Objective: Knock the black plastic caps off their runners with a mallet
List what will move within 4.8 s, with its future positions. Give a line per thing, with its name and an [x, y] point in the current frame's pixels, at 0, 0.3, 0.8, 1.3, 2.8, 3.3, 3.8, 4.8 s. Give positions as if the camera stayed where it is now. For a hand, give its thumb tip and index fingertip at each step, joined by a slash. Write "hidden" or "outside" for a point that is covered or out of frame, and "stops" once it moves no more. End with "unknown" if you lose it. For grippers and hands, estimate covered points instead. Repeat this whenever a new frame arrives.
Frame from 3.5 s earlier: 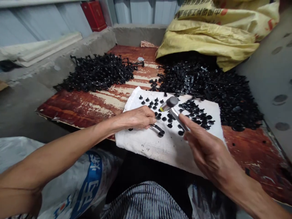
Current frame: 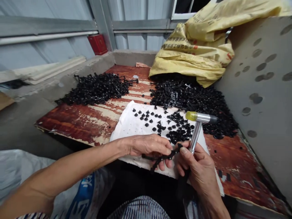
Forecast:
yellow-tipped mallet: [193, 145] [192, 144] [191, 144] [190, 145] [175, 139] [171, 136] [173, 135] [173, 135]
black plastic runner: [163, 158] [169, 160] [143, 139] [139, 133] stops
left hand: [175, 159]/[171, 157] [176, 162]/[172, 164] [149, 132]/[146, 139] [142, 126]/[141, 132] stops
right hand: [179, 145]/[181, 146] [178, 146]/[178, 148] [181, 144]/[180, 144] [180, 144]/[180, 143] [171, 143]/[168, 133] [169, 141]/[168, 127] [170, 142]/[170, 126] [172, 141]/[171, 126]

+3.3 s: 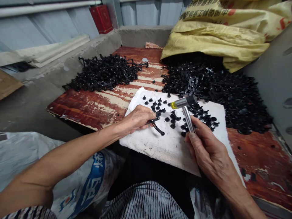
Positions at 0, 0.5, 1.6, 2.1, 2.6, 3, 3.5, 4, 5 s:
yellow-tipped mallet: [191, 128] [193, 127] [193, 127] [193, 127] [190, 128] [184, 115] [181, 115] [178, 123] [177, 121]
black plastic runner: [154, 123] [154, 123] [153, 123] [153, 123] [153, 123] [152, 122] [152, 122] [151, 124] [161, 129]
left hand: [154, 116]/[153, 122] [154, 116]/[153, 122] [154, 115]/[154, 122] [154, 115]/[154, 123] [154, 115]/[153, 122] [154, 115]/[152, 122] [153, 116]/[151, 122] [154, 116]/[152, 122] [165, 124]/[161, 122]
right hand: [188, 134]/[187, 118] [189, 135]/[189, 117] [191, 133]/[189, 116] [191, 134]/[189, 117] [188, 134]/[184, 116] [186, 131]/[178, 105] [187, 131]/[178, 107] [185, 132]/[174, 112] [171, 124]/[174, 124]

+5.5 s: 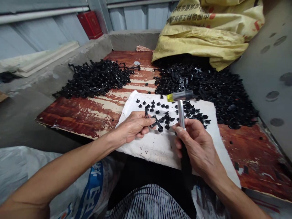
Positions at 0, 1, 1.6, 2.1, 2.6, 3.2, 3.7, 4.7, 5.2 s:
yellow-tipped mallet: [182, 123] [188, 126] [184, 126] [189, 125] [185, 128] [184, 138] hidden [193, 142] [202, 141]
black plastic runner: [154, 121] [155, 120] [154, 119] [155, 120] [154, 121] [150, 126] [156, 140] stops
left hand: [157, 120]/[153, 121] [155, 118]/[153, 119] [155, 118]/[152, 118] [155, 119]/[152, 118] [155, 119]/[152, 120] [153, 119]/[147, 125] [159, 134]/[152, 142] [160, 134]/[152, 139] [157, 134]/[153, 139]
right hand: [174, 126]/[179, 126] [182, 128]/[186, 129] [183, 130]/[180, 125] [191, 139]/[184, 116] [189, 144]/[182, 119] [194, 155]/[184, 131] unknown

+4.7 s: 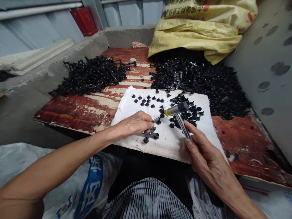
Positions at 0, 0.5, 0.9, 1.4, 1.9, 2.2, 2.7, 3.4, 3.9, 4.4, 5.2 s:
yellow-tipped mallet: [185, 132] [191, 128] [203, 129] [185, 129] [191, 125] [179, 127] [197, 127] [198, 127] [188, 127] [200, 116] [180, 119]
black plastic runner: [151, 131] [150, 131] [149, 132] [150, 133] [163, 128] [160, 132] [155, 124] [156, 124] [156, 124] stops
left hand: [154, 127]/[146, 131] [152, 126]/[148, 131] [153, 127]/[147, 132] [154, 129]/[147, 132] [151, 122]/[147, 127] [162, 128]/[157, 133] [160, 120]/[155, 124] [160, 120]/[155, 125] [158, 119]/[152, 124] stops
right hand: [186, 140]/[180, 121] [191, 143]/[189, 115] [198, 144]/[205, 111] [185, 140]/[177, 121] [179, 127]/[182, 130] [169, 132]/[171, 136] [189, 129]/[187, 131] [190, 130]/[188, 132] [189, 133]/[183, 120] [197, 130]/[194, 102] [190, 133]/[179, 110]

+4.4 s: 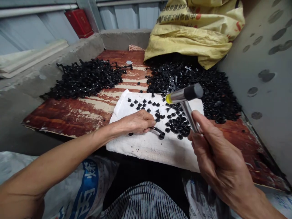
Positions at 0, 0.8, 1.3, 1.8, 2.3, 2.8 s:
yellow-tipped mallet: [193, 123] [175, 125] [181, 119] [178, 120] [218, 98] hidden
right hand: [191, 137]/[187, 110] [185, 139]/[174, 116] [191, 133]/[178, 111] [190, 137]/[174, 114] [205, 131]/[203, 94] unknown

